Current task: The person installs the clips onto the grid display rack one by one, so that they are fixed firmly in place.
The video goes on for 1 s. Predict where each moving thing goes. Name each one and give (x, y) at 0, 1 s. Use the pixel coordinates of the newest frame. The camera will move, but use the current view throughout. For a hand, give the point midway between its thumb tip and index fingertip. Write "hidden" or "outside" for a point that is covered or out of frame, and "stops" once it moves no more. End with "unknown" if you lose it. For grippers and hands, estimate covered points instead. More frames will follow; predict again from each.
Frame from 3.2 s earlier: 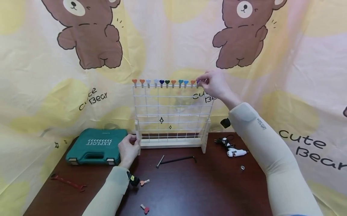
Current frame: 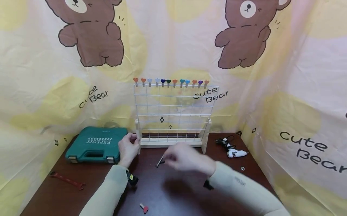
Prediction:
red heart clip: (144, 208) (160, 185)
right hand: (168, 161) (163, 186)

